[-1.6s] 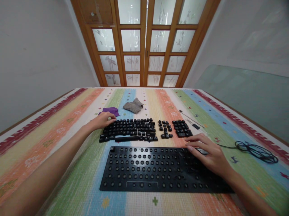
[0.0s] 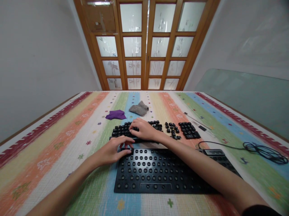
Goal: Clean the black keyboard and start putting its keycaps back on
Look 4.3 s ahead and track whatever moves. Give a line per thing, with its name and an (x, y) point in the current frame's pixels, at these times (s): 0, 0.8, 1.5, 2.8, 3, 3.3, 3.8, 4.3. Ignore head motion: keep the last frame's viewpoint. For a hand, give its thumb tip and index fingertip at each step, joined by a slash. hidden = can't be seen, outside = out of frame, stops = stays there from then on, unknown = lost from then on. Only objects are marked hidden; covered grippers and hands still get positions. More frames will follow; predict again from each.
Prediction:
left hand: (131, 151)/(134, 144) (131, 152)/(133, 154) (130, 152)/(131, 153) (130, 153)/(131, 152) stops
right hand: (131, 130)/(130, 133) (133, 154)/(133, 152) (133, 155)/(133, 154) (134, 154)/(133, 152) stops

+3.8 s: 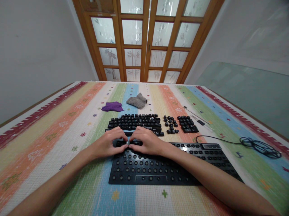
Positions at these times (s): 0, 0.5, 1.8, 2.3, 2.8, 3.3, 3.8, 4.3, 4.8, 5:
black keycap: hidden hidden hidden hidden (123, 116) (122, 115) (122, 114) (122, 108) (133, 135) (133, 139)
left hand: (126, 144)/(127, 144) (127, 145)/(127, 143) (127, 145)/(131, 143) (127, 146)/(130, 145) (129, 146)/(130, 142) (130, 146)/(130, 144) (129, 146)/(130, 144) (129, 145)/(130, 143) (130, 146)/(131, 141) (131, 146)/(132, 141)
right hand: (130, 146)/(130, 144) (130, 146)/(131, 144) (129, 146)/(130, 147) (130, 146)/(131, 146) (126, 115)/(123, 117) (122, 115)/(121, 116) (124, 114)/(122, 116) (121, 110)/(119, 108) (134, 136)/(133, 132) (134, 142)/(134, 140)

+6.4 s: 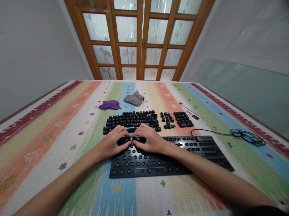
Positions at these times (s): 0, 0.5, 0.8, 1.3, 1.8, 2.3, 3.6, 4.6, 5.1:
black keycap: hidden hidden hidden hidden hidden hidden (123, 112) (137, 136) (136, 139)
right hand: (134, 141)/(131, 139) (133, 141)/(131, 139) (132, 141)/(132, 141) (132, 141)/(135, 142) (133, 142)/(135, 143) (134, 142)/(135, 143) (124, 112)/(121, 113) (140, 138)/(137, 138) (138, 140)/(136, 139)

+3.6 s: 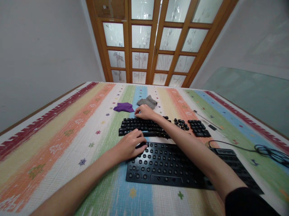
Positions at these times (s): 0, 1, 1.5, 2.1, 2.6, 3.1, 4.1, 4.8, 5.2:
black keycap: (136, 115) (153, 141) (152, 144) (150, 144) (151, 144) (152, 143) (153, 145) hidden hidden
left hand: (147, 146)/(146, 145) (147, 146)/(148, 143) (149, 146)/(148, 147) (148, 145)/(147, 148) (149, 146)/(153, 142) (150, 145)/(153, 142) (152, 148)/(155, 146) (152, 150)/(155, 147) (152, 151)/(155, 148)
right hand: (137, 115)/(135, 116) (156, 143)/(153, 142) (154, 145)/(152, 144) (153, 146)/(150, 145) (153, 146)/(150, 143) (154, 145)/(150, 143) (154, 145)/(152, 144) (156, 147)/(152, 145) (146, 121)/(143, 122)

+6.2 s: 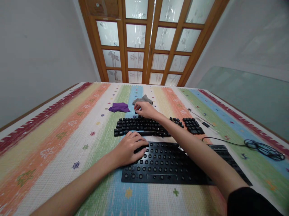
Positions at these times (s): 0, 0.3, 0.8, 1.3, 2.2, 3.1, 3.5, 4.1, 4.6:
black keycap: (136, 111) (144, 121) (152, 144) (152, 144) (152, 145) hidden hidden hidden hidden
left hand: (147, 150)/(149, 146) (146, 150)/(149, 146) (145, 150)/(152, 143) (145, 151)/(153, 145) (148, 157)/(153, 145) stops
right hand: (138, 112)/(134, 111) (145, 124)/(143, 122) (153, 146)/(153, 144) (153, 146)/(152, 144) (154, 145)/(153, 145) (156, 145)/(153, 146) (156, 145)/(153, 146) (155, 146)/(153, 149) (155, 145)/(152, 146)

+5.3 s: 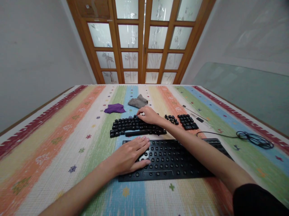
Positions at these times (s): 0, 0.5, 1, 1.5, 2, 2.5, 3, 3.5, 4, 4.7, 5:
black keycap: (138, 116) (135, 116) (136, 113) (151, 135) (153, 141) (155, 140) (157, 141) hidden hidden hidden hidden
left hand: (150, 164)/(152, 145) (151, 163)/(153, 146) (151, 162)/(152, 146) (151, 162)/(151, 146) (149, 158)/(152, 144) (152, 149)/(158, 137) (155, 150)/(160, 144) (153, 155)/(156, 142) (154, 156)/(157, 142) (156, 156)/(158, 142) (157, 156)/(158, 143)
right hand: (139, 116)/(137, 117) (136, 115)/(134, 117) (138, 114)/(134, 113) (152, 134)/(152, 134) (155, 140)/(155, 141) (156, 141)/(154, 137) (158, 142)/(154, 141) (157, 141)/(155, 142) stops

